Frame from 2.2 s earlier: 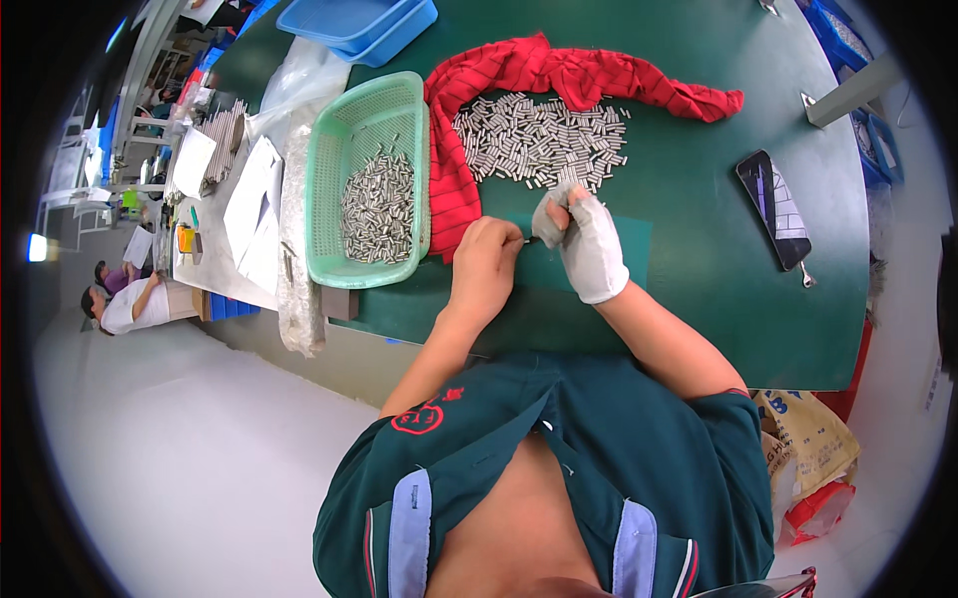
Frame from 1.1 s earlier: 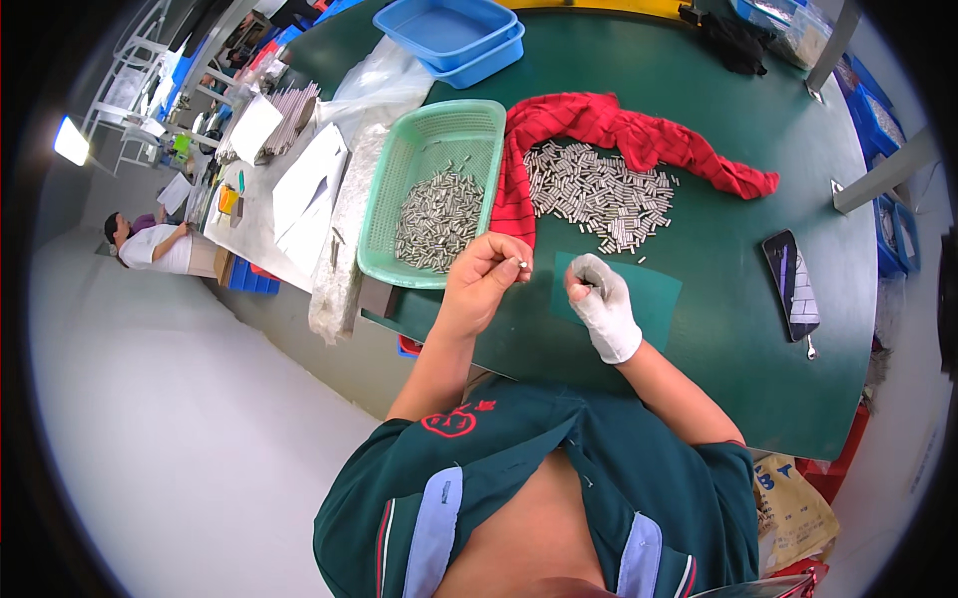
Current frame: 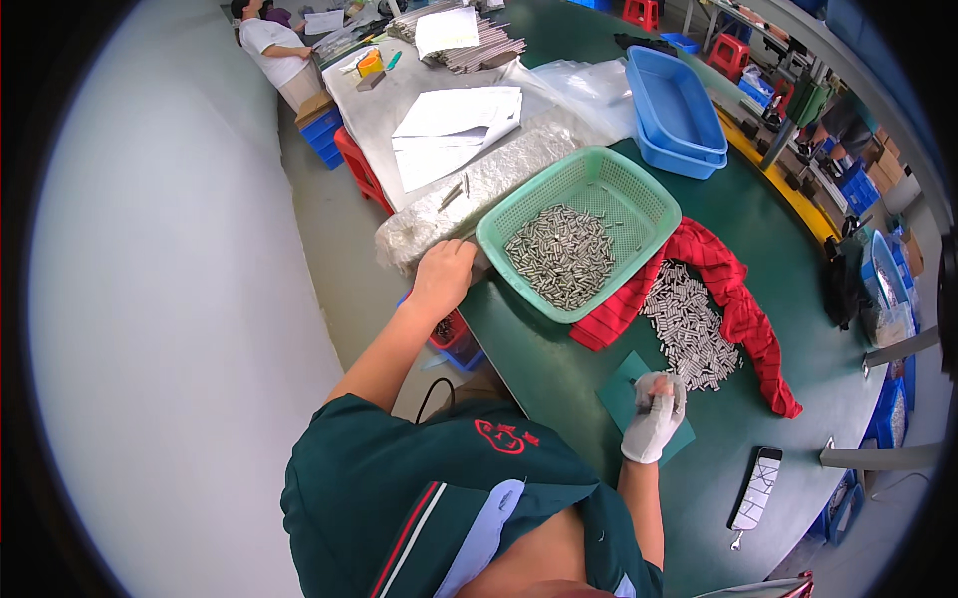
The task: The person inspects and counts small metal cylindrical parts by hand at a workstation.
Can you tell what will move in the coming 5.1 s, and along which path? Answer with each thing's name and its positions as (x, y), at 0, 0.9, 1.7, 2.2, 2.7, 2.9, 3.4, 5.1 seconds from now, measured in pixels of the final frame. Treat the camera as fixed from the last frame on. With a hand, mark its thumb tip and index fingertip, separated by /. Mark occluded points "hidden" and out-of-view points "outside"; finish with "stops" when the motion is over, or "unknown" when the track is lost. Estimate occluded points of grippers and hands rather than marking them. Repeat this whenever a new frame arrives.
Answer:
small metal cylinder: (474, 248) (457, 263) (461, 265) (461, 265) (457, 260) (460, 267) (449, 254) hidden
left hand: (464, 265)/(467, 259) (451, 264)/(453, 259) (454, 262)/(459, 260) (453, 260)/(457, 260) (452, 258)/(455, 255) (454, 262)/(458, 260) (448, 251)/(446, 248) (606, 398)/(618, 389)
right hand: (669, 380)/(653, 392) (670, 382)/(653, 390) (670, 379)/(658, 396) (672, 376)/(658, 395) (673, 374)/(659, 393) (672, 375)/(659, 393) (672, 373)/(659, 390) (693, 381)/(674, 393)

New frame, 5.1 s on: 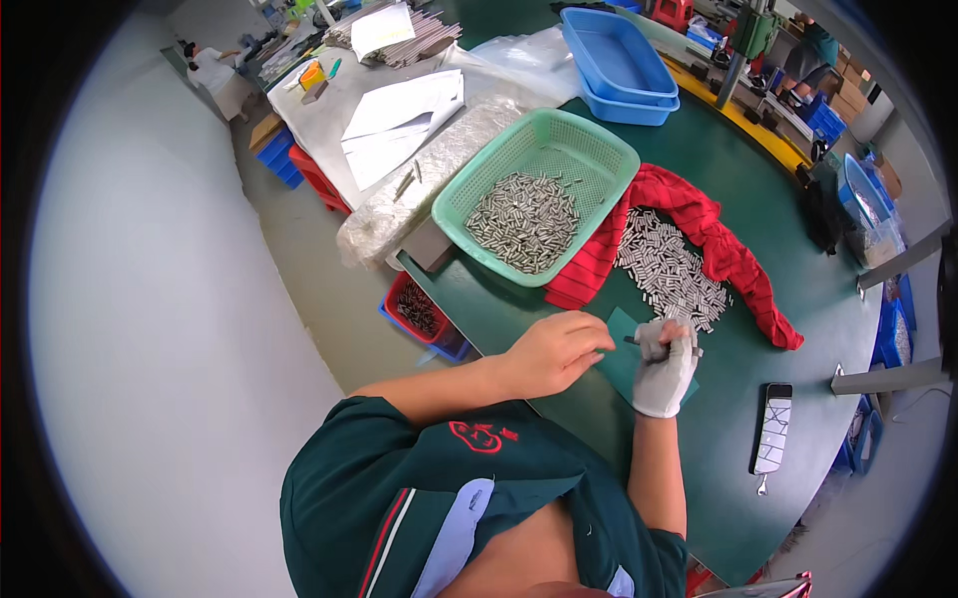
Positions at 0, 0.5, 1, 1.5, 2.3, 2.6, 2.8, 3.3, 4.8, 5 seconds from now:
thin dark metal hand tool: (647, 344) (691, 351) (674, 363) stops
left hand: (596, 356)/(607, 344) (616, 334)/(625, 322) (620, 280)/(629, 274) (620, 286)/(621, 280) (618, 326)/(620, 322) (618, 331)/(622, 326) (619, 329)/(621, 325) (614, 326)/(616, 321) (609, 343)/(613, 337) (608, 340)/(612, 336)
right hand: (684, 324)/(667, 340) (745, 352)/(691, 347) (707, 356)/(670, 363) (712, 355)/(672, 359) (708, 356)/(668, 363) (704, 354)/(667, 362) (702, 354)/(665, 362) (706, 355)/(666, 363) (705, 357)/(665, 365) (706, 349)/(667, 358)

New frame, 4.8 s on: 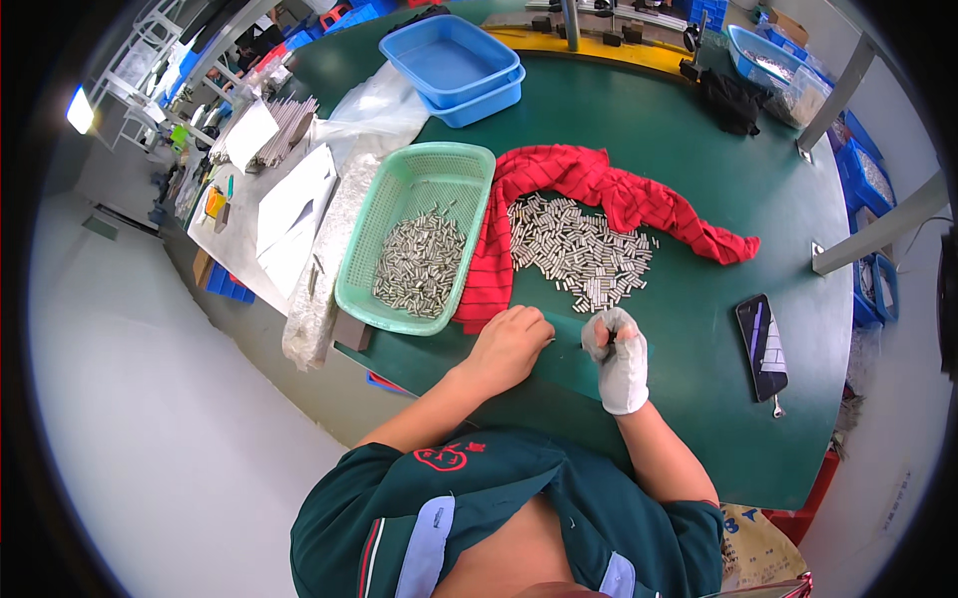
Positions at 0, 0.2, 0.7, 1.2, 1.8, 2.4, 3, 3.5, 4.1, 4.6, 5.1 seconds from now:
thin dark metal hand tool: (605, 339) (606, 336) (596, 321) (590, 320) (588, 321) (585, 324) (578, 324) (565, 328) (564, 326) (579, 330) (583, 330)
small metal cylinder: (551, 338) (552, 335) (551, 336) (550, 337) (550, 337) (549, 338) (540, 324) (534, 325) (535, 326) (557, 329) (554, 333)
right hand: (631, 323)/(602, 343) (630, 314)/(600, 335) (652, 280)/(609, 319) (629, 282)/(598, 320) (629, 282)/(598, 322) (612, 289)/(589, 324) (591, 302)/(578, 326) (537, 329)/(537, 326) (545, 330)/(542, 329) (621, 304)/(588, 315) (616, 306)/(591, 327)

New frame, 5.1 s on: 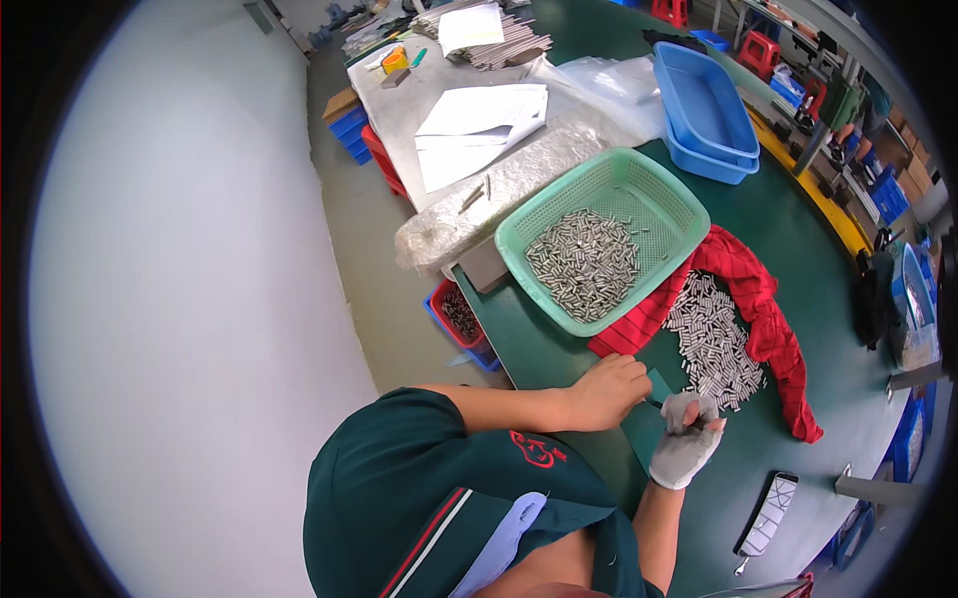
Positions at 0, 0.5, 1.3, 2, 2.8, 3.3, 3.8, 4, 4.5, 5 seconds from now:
thin dark metal hand tool: (684, 417) (683, 421) (688, 407) (689, 410) (686, 409) (688, 409) (689, 409) (687, 408) (684, 408) (662, 404)
right hand: (724, 419)/(688, 418) (731, 428)/(684, 426) (744, 412)/(693, 417) (735, 405)/(685, 414) (725, 398)/(679, 411) (728, 397)/(684, 410) (730, 400)/(683, 411) (724, 400)/(682, 411) (714, 398)/(677, 407) (646, 394)/(641, 391)

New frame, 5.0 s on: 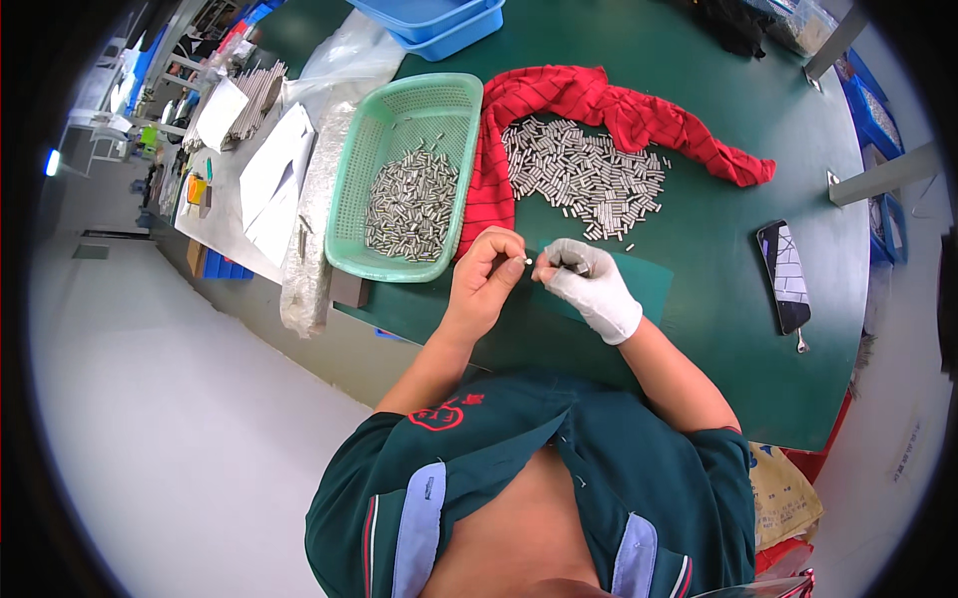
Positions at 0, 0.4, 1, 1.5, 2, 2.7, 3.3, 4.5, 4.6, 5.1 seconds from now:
thin dark metal hand tool: (567, 266) (569, 265) (568, 266) (581, 259) (587, 254) (587, 256) (589, 255) (582, 251) (583, 253) (603, 256)
small metal cylinder: hidden hidden hidden hidden (544, 195) (543, 220) (556, 254) (546, 268) (548, 269) (555, 275)
left hand: (521, 261)/(518, 259) (529, 266)/(523, 264) (529, 266)/(523, 263) (413, 207)/(411, 201) (537, 203)/(543, 193) (539, 220)/(541, 215) (547, 257)/(547, 252) (538, 270)/(541, 262) (539, 270)/(542, 263) (545, 279)/(548, 270)
right hand: (542, 271)/(538, 272) (538, 268)/(534, 269) (540, 268)/(535, 270) (591, 228)/(585, 233) (597, 220)/(590, 238) (585, 229)/(580, 243) (590, 231)/(586, 239) (600, 223)/(586, 231) (605, 223)/(586, 232) (639, 217)/(606, 259)

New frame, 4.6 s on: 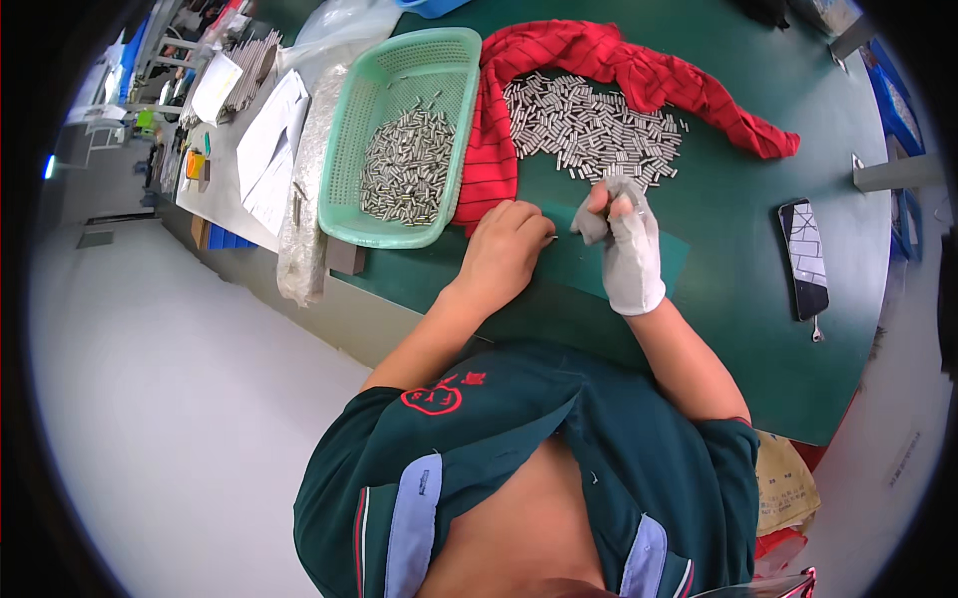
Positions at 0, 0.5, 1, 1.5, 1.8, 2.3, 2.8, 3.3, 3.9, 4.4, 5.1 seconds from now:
thin dark metal hand tool: (591, 223) (612, 228) (604, 227) (602, 227) (599, 229) (598, 231) (585, 230) (571, 236) (594, 226) (601, 226) (602, 226)
left hand: (544, 238)/(547, 231) (550, 248)/(554, 239) (549, 246)/(550, 239) (549, 245)/(550, 240) (549, 247)/(549, 242) (549, 247)/(550, 246) (537, 234)/(531, 232) (529, 239)/(528, 234) (408, 188)/(405, 185) (549, 177)/(545, 164) (543, 170)/(543, 164)
right hand: (615, 192)/(595, 200) (654, 187)/(616, 231) (654, 177)/(614, 230) (647, 179)/(610, 228) (645, 177)/(606, 230) (625, 195)/(603, 231) (581, 202)/(581, 223) (542, 238)/(538, 242) (598, 200)/(591, 207) (611, 197)/(607, 203) (607, 197)/(599, 210)

